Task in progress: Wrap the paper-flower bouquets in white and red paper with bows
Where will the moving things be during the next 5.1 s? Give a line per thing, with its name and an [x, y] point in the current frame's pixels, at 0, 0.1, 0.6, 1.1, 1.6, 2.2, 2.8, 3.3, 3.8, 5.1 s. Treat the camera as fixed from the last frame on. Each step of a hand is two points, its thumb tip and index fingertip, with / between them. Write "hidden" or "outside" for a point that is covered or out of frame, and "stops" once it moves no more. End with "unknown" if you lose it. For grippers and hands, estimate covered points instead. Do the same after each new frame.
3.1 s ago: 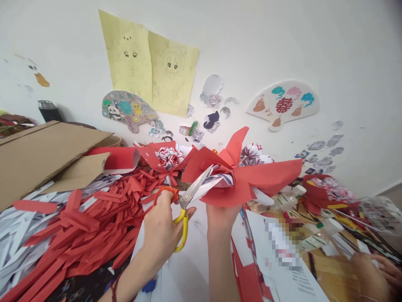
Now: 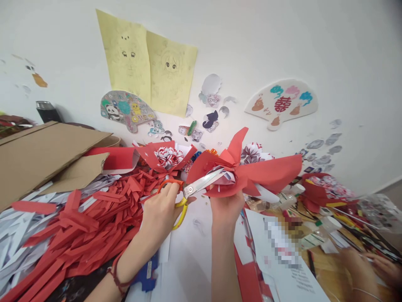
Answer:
red-wrapped paper-flower bouquet: [241, 172] [241, 172] [241, 174] [237, 170] [234, 168] [233, 167] [233, 168] [234, 168] [236, 168] [264, 167]
scissors with red and yellow handles: [187, 191] [187, 191] [187, 191] [188, 191] [186, 190] [186, 187] [186, 187] [186, 188] [184, 185] [182, 224]
left hand: [182, 195]/[177, 197] [182, 195]/[177, 197] [185, 195]/[178, 201] [190, 194]/[180, 189] [186, 191]/[176, 192] [183, 190]/[176, 191] [180, 192]/[175, 193] [182, 193]/[177, 194] [186, 191]/[179, 196] [179, 232]/[174, 222]
right hand: [236, 174]/[235, 170] [237, 175]/[237, 170] [238, 177]/[238, 172] [232, 174]/[231, 166] [231, 173]/[228, 168] [233, 171]/[228, 163] [232, 171]/[227, 162] [233, 171]/[228, 162] [235, 172]/[231, 165] [254, 186]/[256, 180]

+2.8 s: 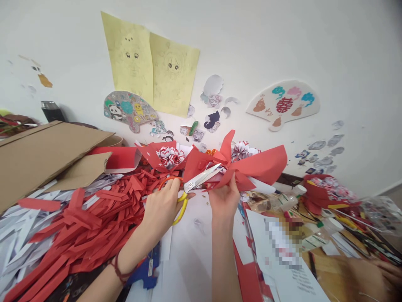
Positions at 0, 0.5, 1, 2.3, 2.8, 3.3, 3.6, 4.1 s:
red-wrapped paper-flower bouquet: [234, 168] [235, 168] [237, 168] [265, 167] [249, 169] [242, 180] [245, 182] [247, 184]
scissors with red and yellow handles: [187, 186] [187, 187] [185, 184] [183, 223] [186, 204] [188, 193] [187, 186] [185, 182]
left hand: [182, 191]/[177, 192] [183, 192]/[178, 193] [188, 191]/[180, 196] [180, 231]/[175, 221] [190, 212]/[181, 208] [189, 204]/[183, 196] [192, 194]/[183, 192] [188, 190]/[182, 190]
right hand: [233, 170]/[228, 162] [234, 171]/[229, 163] [236, 172]/[232, 165] [254, 186]/[257, 180] [243, 178]/[238, 172] [234, 178]/[231, 167] [237, 178]/[236, 172] [234, 178]/[233, 172]

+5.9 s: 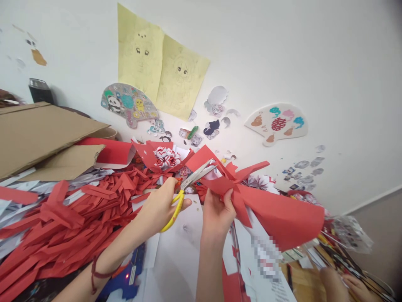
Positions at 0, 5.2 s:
red-wrapped paper-flower bouquet: [244, 196] [224, 184]
scissors with red and yellow handles: [183, 185] [165, 202]
left hand: [184, 200]/[174, 194] [169, 199]/[168, 192]
right hand: [232, 186]/[236, 178] [214, 203]/[216, 192]

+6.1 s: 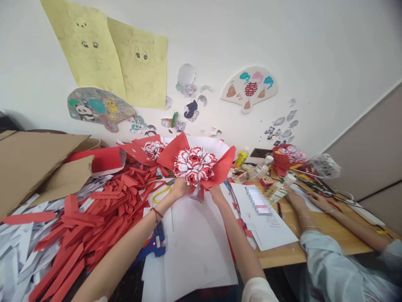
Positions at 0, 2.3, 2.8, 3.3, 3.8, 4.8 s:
red-wrapped paper-flower bouquet: [197, 166] [202, 161] [194, 164] [187, 156] [185, 152] [193, 149]
left hand: [196, 181]/[195, 176] [192, 179]/[194, 176] [179, 182]/[182, 175] [149, 213]/[151, 207] [148, 200]/[154, 198] [158, 188]/[156, 184]
right hand: [203, 181]/[203, 176] [196, 174]/[198, 164] [188, 178]/[189, 167] [190, 166]/[185, 164] [182, 168]/[180, 162] [191, 161]/[189, 158]

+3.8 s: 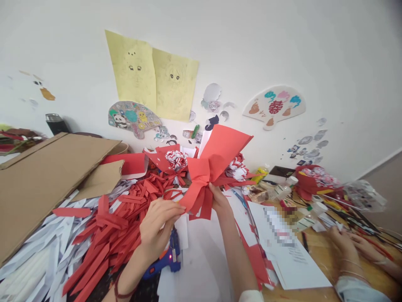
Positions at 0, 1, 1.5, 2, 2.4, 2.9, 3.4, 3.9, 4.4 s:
red-wrapped paper-flower bouquet: [211, 168] [217, 164] [217, 181] [223, 197] [222, 199] [219, 198] stops
left hand: [177, 213]/[184, 213] [185, 201]/[184, 197] [193, 219]/[202, 215] [198, 249]/[208, 241] [192, 250]/[204, 246] [198, 240]/[205, 240] [196, 254]/[204, 249] [200, 230]/[203, 234] [198, 240]/[204, 242]
right hand: [205, 182]/[203, 176] [213, 175]/[210, 172] unknown

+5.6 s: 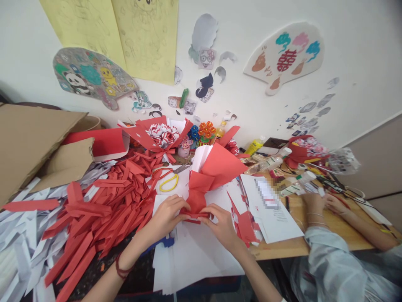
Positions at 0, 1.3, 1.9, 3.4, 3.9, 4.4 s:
red-wrapped paper-flower bouquet: [209, 175] [211, 174] [212, 173] [214, 178] [220, 157] [210, 143]
left hand: [190, 215]/[189, 212] [186, 223]/[194, 213] [183, 221]/[192, 209] [197, 183]/[201, 172] [196, 158]/[198, 148] [186, 149]/[189, 144]
right hand: [199, 217]/[201, 215] [203, 219]/[198, 209] [209, 224]/[199, 211] [204, 192]/[206, 180] [205, 171]/[210, 165] [202, 164]/[218, 151]

